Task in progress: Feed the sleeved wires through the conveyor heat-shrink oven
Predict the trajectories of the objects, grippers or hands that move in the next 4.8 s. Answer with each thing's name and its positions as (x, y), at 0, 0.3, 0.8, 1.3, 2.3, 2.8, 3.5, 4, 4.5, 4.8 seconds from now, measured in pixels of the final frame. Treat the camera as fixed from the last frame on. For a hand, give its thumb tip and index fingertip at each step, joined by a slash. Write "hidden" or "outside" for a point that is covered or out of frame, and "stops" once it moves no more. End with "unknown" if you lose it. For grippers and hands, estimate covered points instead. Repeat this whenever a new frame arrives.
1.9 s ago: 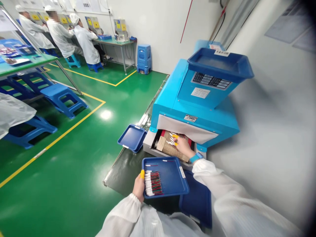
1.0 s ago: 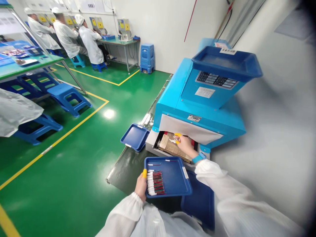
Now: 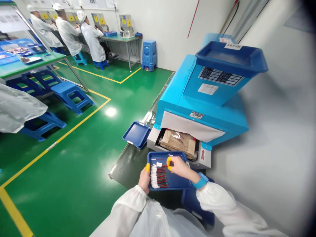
bunch of white-sleeved wires: (163, 165) (171, 154) (176, 142) (178, 141) (178, 138) (178, 137) stops
right hand: (171, 167)/(168, 167) (176, 159)/(176, 157) (179, 147)/(179, 146) (184, 146)/(183, 144) (180, 142)/(180, 142) (178, 142)/(179, 139) (180, 142)/(180, 142) (180, 147)/(180, 147) (168, 175)/(165, 175) (170, 173)/(166, 173)

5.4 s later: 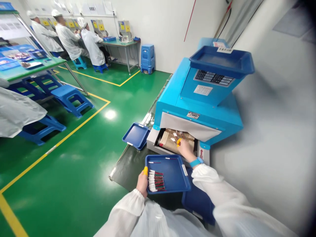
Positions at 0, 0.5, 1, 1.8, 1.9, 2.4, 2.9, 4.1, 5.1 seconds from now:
bunch of white-sleeved wires: hidden hidden hidden (161, 170) (164, 166) (178, 148) (176, 142) (178, 141) (179, 139)
right hand: (179, 146)/(177, 145) (180, 147)/(179, 145) (176, 150)/(174, 147) (169, 172)/(165, 171) (171, 169)/(167, 168) (180, 153)/(179, 151) (180, 147)/(179, 146) (181, 145)/(181, 144) (182, 143)/(182, 140)

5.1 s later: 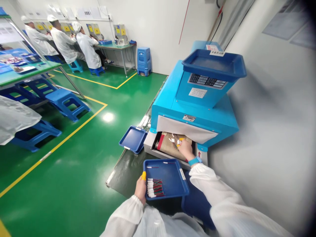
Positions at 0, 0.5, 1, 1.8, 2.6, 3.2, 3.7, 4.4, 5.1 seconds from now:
bunch of white-sleeved wires: hidden hidden hidden hidden hidden (156, 180) (164, 164) (176, 143) (176, 140)
right hand: (179, 146)/(179, 143) (181, 145)/(180, 142) (172, 146)/(170, 144) (180, 140)/(179, 137) (170, 155)/(167, 151) (166, 182)/(162, 182) (172, 166)/(168, 165) (180, 146)/(179, 144) (184, 143)/(182, 140)

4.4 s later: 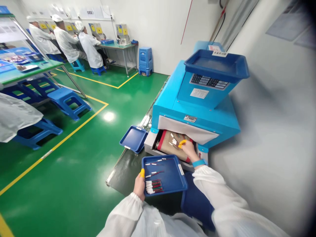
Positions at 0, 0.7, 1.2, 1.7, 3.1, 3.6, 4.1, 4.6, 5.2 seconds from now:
bunch of white-sleeved wires: (177, 144) (177, 140) (174, 137) (171, 137) (176, 138) (176, 138) (176, 138) (176, 138) hidden
right hand: (180, 146)/(179, 144) (185, 144)/(183, 141) (175, 143)/(171, 140) (173, 140)/(170, 140) (167, 167)/(165, 163) (166, 174)/(164, 177) (168, 166)/(164, 162) (161, 171)/(156, 164) (166, 177)/(162, 177)

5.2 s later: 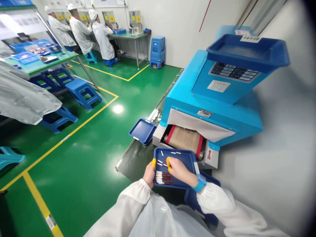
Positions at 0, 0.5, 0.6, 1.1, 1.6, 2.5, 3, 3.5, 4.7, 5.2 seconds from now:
blue plastic tray: (176, 169) (175, 167) (176, 168) (177, 169) (177, 169) (177, 170) (175, 167) (176, 165) (174, 162) (171, 162)
pair of white-sleeved wires: (163, 164) (182, 138) (184, 135) (184, 132) (184, 132) (184, 132) (184, 132) (184, 132) hidden hidden
single white-sleeved wire: (163, 156) (163, 156) (163, 156) (165, 155) (164, 154) (184, 135) (183, 133) (183, 133) hidden hidden
single white-sleeved wire: (175, 153) (175, 153) (175, 153) (175, 153) (175, 153) (175, 153) (176, 151) (177, 150) (185, 133) (185, 133)
bunch of white-sleeved wires: hidden hidden hidden hidden hidden hidden hidden hidden (165, 165) (183, 140)
right hand: (173, 168)/(169, 167) (188, 143)/(187, 141) (189, 139)/(188, 136) (166, 156)/(164, 156) (168, 157)/(166, 156) (185, 140)/(184, 138) (183, 154)/(181, 154) (184, 153)/(181, 152) (173, 168)/(170, 168) (186, 145)/(185, 143)

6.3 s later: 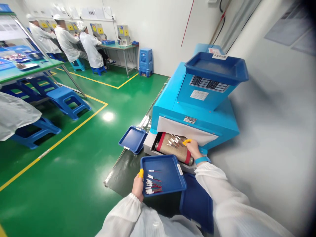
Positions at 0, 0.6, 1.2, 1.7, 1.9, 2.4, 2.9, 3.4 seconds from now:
bunch of white-sleeved wires: hidden hidden (156, 175) (156, 176) (162, 164) (173, 145) stops
right hand: (184, 143)/(184, 142) (178, 147)/(178, 144) (161, 180)/(161, 178) (165, 180)/(161, 180) (169, 169)/(167, 168) (175, 148)/(175, 147) (162, 174)/(160, 171) (160, 188)/(157, 183)

